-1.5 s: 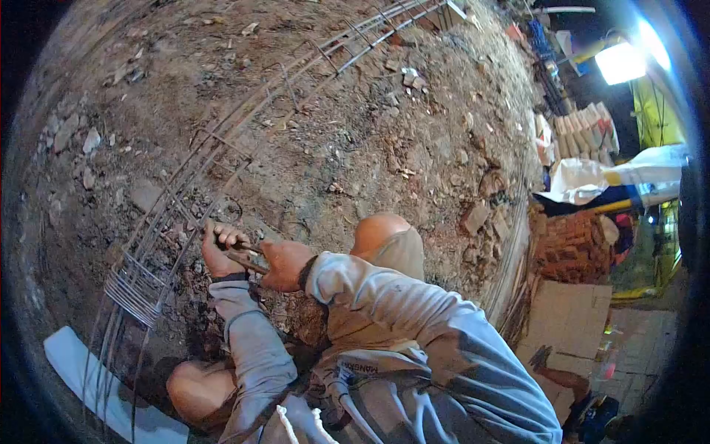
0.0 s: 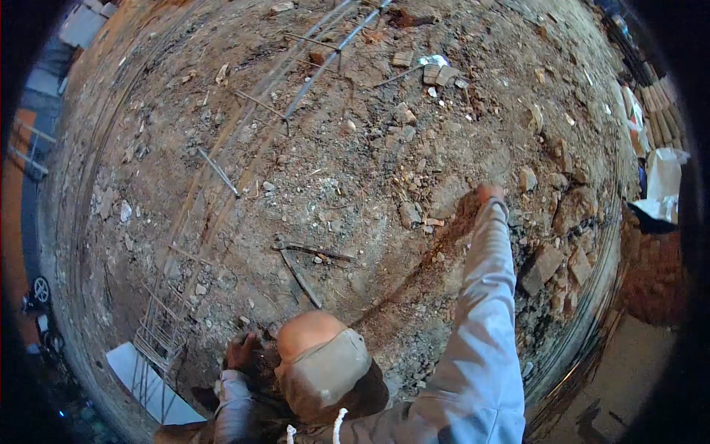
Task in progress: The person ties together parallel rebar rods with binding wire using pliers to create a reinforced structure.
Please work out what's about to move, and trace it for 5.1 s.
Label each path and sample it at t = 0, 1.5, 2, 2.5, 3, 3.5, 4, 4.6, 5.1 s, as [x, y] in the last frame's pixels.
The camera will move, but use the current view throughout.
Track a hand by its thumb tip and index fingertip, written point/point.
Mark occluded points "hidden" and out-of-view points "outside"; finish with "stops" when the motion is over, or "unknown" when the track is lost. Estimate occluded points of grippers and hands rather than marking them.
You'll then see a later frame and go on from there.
bunch of steel stirrups: [159, 336] [142, 353] [139, 377] [148, 376] stops
thin binding wire: hidden hidden hidden hidden hidden [194, 342] [173, 350] [171, 351] [170, 355]
left hand: [251, 335]/[254, 336] [150, 358]/[156, 360] [148, 384]/[153, 389] [130, 384]/[134, 388] [153, 355]/[158, 350] [156, 351]/[162, 349] [169, 359]/[168, 352] stops
right hand: [478, 187]/[485, 189] [156, 347]/[162, 341] [156, 357]/[160, 353] [152, 347]/[154, 341] [163, 331]/[164, 325] [202, 348]/[200, 344] [177, 345]/[174, 340] [176, 347]/[173, 344] [175, 359]/[176, 354]

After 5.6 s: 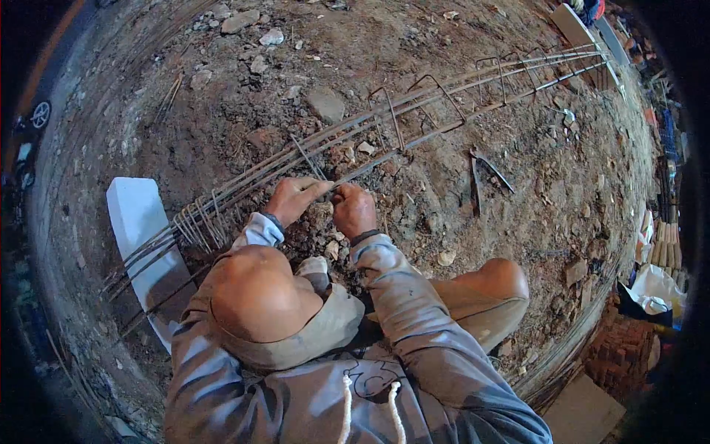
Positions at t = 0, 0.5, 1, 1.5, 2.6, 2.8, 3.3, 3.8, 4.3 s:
thin binding wire: [334, 189] [324, 193] [322, 191] [323, 185] [331, 195] [329, 196] [318, 184] hidden hidden
left hand: [325, 188]/[327, 184] [316, 206]/[312, 187] [318, 189]/[323, 192] [330, 169]/[336, 170] [319, 203]/[324, 197] [319, 199]/[321, 192] [327, 189]/[321, 192] [334, 186]/[321, 191] [282, 194]/[272, 215]
right hand: [338, 196]/[340, 196] [330, 195]/[335, 194] [329, 193]/[333, 200] [327, 184]/[338, 201] [337, 201]/[330, 200] [337, 207]/[333, 207] [321, 201]/[329, 198] [368, 213]/[367, 218] [477, 190]/[488, 166]

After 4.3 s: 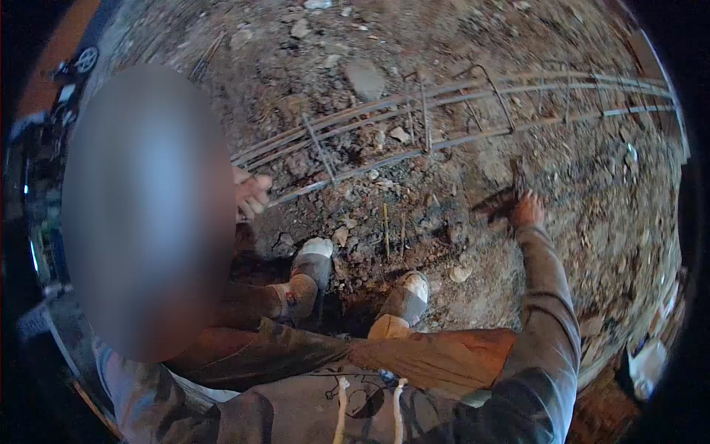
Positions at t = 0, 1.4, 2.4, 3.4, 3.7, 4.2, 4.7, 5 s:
metal pliers: [518, 180] [353, 222] [350, 256] [379, 229] [380, 231] [373, 230] [360, 235] [368, 240]
left hand: [269, 183]/[264, 199] [322, 199]/[333, 194] [336, 197]/[360, 202] [359, 189]/[375, 196] [364, 187]/[377, 203] [345, 206]/[371, 205] [355, 206]/[347, 219] [331, 219]/[310, 212]
right hand: [514, 209]/[532, 186] [380, 274]/[366, 222] [351, 247]/[345, 267] [387, 264]/[410, 241] [392, 257]/[406, 241] [387, 258]/[392, 265] [354, 272]/[380, 264] [364, 268]/[376, 273]

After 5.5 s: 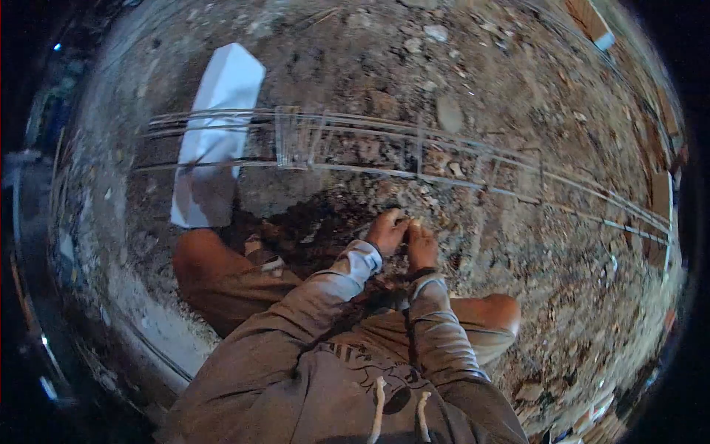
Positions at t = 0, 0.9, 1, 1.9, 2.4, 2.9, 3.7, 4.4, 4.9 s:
bunch of steel stirrups: [294, 139] [302, 124] [303, 124] [272, 137] stops
rectangular steel stirrup: [318, 140] [323, 135] [324, 133] [331, 142] [327, 138] [329, 142] [335, 134] [335, 133] [342, 136]
left hand: [406, 220]/[400, 218] [308, 144]/[287, 132] [309, 146]/[296, 138] [308, 135]/[299, 133] [336, 175]/[333, 175] [324, 170]/[318, 165] [332, 167]/[334, 156] [337, 165]/[333, 158] [323, 173]/[327, 168]
right hand: [412, 223]/[408, 227] [318, 153]/[330, 157] [320, 154]/[332, 155] [324, 184]/[333, 188] [327, 191]/[332, 194] [355, 205]/[349, 206] [347, 181]/[345, 177] [337, 175]/[346, 177] [335, 173]/[340, 174]

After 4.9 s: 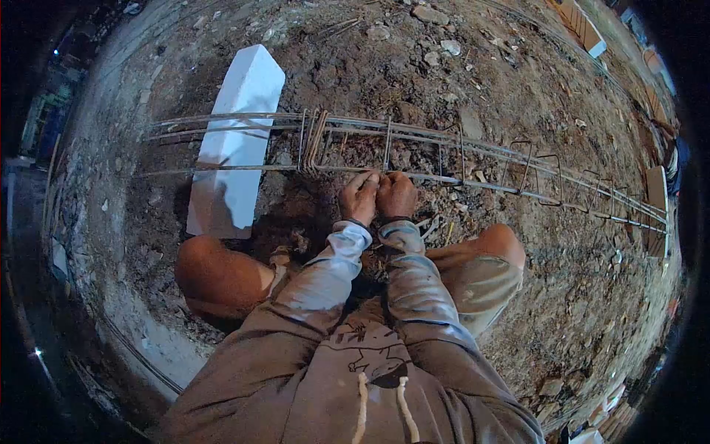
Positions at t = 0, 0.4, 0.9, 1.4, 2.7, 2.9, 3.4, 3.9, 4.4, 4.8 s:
metal pliers: [429, 225] [429, 225] [429, 225] [429, 225] [429, 225] [429, 225] [429, 225] [429, 225] [429, 225] [428, 245]
left hand: [376, 176]/[377, 172] [369, 179]/[374, 180] [375, 180]/[382, 180] [373, 182]/[378, 179] [375, 167]/[378, 166] [376, 169]/[381, 169] [370, 179]/[378, 166] [378, 167]/[389, 168] stops
right hand: [385, 177]/[388, 178] [384, 177]/[389, 177] [382, 173]/[390, 184] [384, 171]/[394, 179] [385, 174]/[391, 181] [386, 180]/[385, 182] [372, 179]/[375, 175] [395, 171]/[406, 177] [405, 204]/[396, 218] [408, 251]/[417, 259]

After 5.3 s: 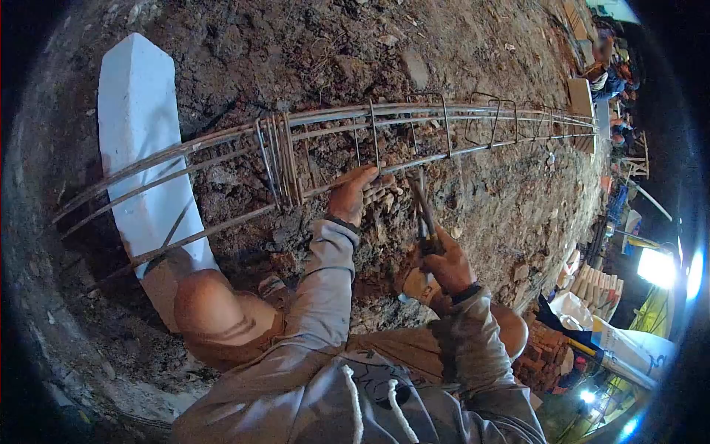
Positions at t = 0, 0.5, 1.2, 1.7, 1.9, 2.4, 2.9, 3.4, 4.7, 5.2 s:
metal pliers: [424, 213] [412, 202] [403, 200] [409, 201] [406, 210] [388, 258] [394, 245] [422, 216] [413, 206] [398, 202]
left hand: [371, 169]/[381, 165] [371, 172]/[379, 168] [372, 170]/[377, 167] [375, 195]/[368, 198] [363, 193]/[360, 189] [413, 183]/[406, 175] [399, 208]/[388, 209] [390, 198]/[392, 202] [386, 212]/[394, 221] [391, 200]/[406, 210]
right hand: [426, 255]/[424, 220] [436, 245]/[424, 202] [434, 236]/[430, 202] [434, 237]/[437, 221] [415, 247]/[424, 234] [384, 251]/[379, 259] [391, 270]/[385, 263] [441, 260]/[446, 208] [449, 225]/[451, 224] [433, 222]/[437, 221]

